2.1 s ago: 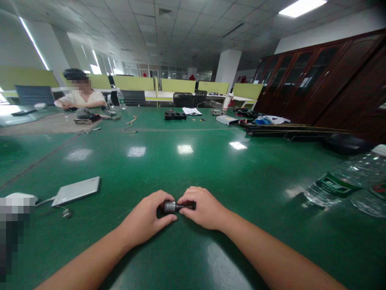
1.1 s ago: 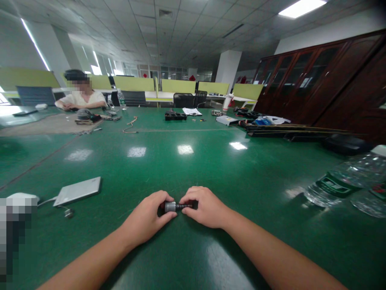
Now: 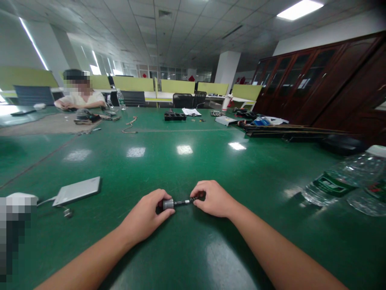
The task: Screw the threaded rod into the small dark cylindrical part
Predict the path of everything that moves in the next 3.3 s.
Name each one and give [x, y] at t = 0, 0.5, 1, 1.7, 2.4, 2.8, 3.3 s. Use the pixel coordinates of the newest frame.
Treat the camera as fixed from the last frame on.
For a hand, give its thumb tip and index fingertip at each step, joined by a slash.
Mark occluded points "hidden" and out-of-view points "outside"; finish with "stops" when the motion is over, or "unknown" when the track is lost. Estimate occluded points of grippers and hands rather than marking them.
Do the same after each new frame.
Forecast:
small dark cylindrical part: [199, 196] [189, 203] [188, 205] [189, 205] [196, 199] [198, 196] [188, 203]
right hand: [196, 201]/[191, 200] [181, 212]/[177, 206] [179, 213]/[175, 207] [180, 211]/[177, 207] [188, 207]/[187, 205] [191, 205]/[189, 202] [178, 210]/[176, 205]

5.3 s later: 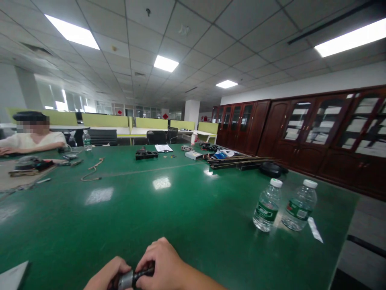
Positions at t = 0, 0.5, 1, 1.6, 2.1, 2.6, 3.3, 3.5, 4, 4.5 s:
small dark cylindrical part: [147, 270] [145, 268] [146, 272] [151, 270] [169, 253] [159, 263] [150, 273] [149, 272] [150, 272] [154, 270]
right hand: [136, 288]/[134, 275] [132, 286]/[132, 275] [137, 289]/[134, 281] [141, 284]/[140, 277] [163, 265]/[160, 261] [147, 276]/[146, 270] [138, 284]/[137, 279] [138, 283]/[137, 278] [140, 286]/[138, 278] [146, 282]/[145, 276]

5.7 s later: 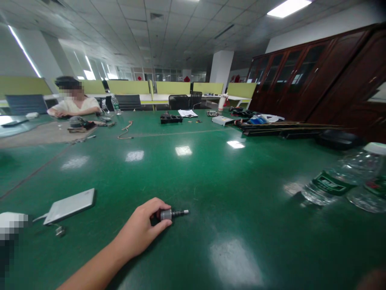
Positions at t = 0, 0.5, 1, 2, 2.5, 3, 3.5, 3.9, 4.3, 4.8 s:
small dark cylindrical part: hidden hidden hidden [184, 214] [188, 214] [199, 208] [183, 218] [185, 217] stops

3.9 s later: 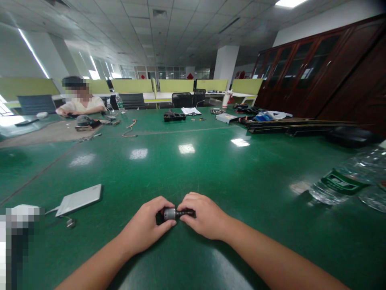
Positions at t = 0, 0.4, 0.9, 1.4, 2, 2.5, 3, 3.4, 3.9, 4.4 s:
small dark cylindrical part: [188, 213] [188, 213] [191, 213] [195, 209] [199, 204] [191, 208] [188, 211] [187, 211] [189, 211] [192, 210]
right hand: [182, 219]/[178, 214] [180, 219]/[178, 214] [184, 219]/[181, 215] [188, 215]/[186, 213] [193, 209]/[190, 206] [183, 215]/[180, 211] [180, 217]/[177, 212] [179, 216]/[176, 212] [182, 217]/[179, 212] [186, 217]/[183, 213]

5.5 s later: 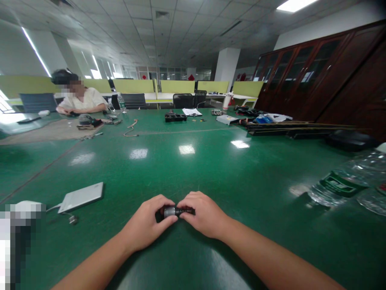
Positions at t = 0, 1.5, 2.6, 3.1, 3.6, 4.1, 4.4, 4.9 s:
small dark cylindrical part: [188, 210] [194, 209] [196, 206] [189, 209] [189, 210] [191, 209] [193, 209] [200, 204]
right hand: [182, 216]/[178, 212] [187, 216]/[185, 212] [189, 211]/[186, 208] [181, 214]/[178, 210] [182, 216]/[178, 211] [184, 215]/[180, 211] [185, 215]/[182, 211] [193, 209]/[190, 207]

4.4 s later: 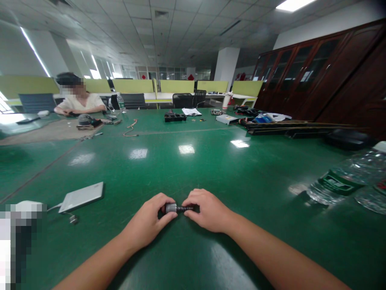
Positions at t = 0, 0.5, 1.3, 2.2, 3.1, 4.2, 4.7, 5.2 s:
small dark cylindrical part: [192, 208] [199, 203] [196, 204] [189, 208] [193, 207] [203, 203] [188, 208] [189, 210]
right hand: [185, 214]/[182, 210] [193, 208]/[190, 206] [186, 210]/[182, 207] [181, 214]/[178, 209] [187, 213]/[183, 210] [198, 210]/[196, 208] [180, 214]/[178, 211] [184, 214]/[180, 211]

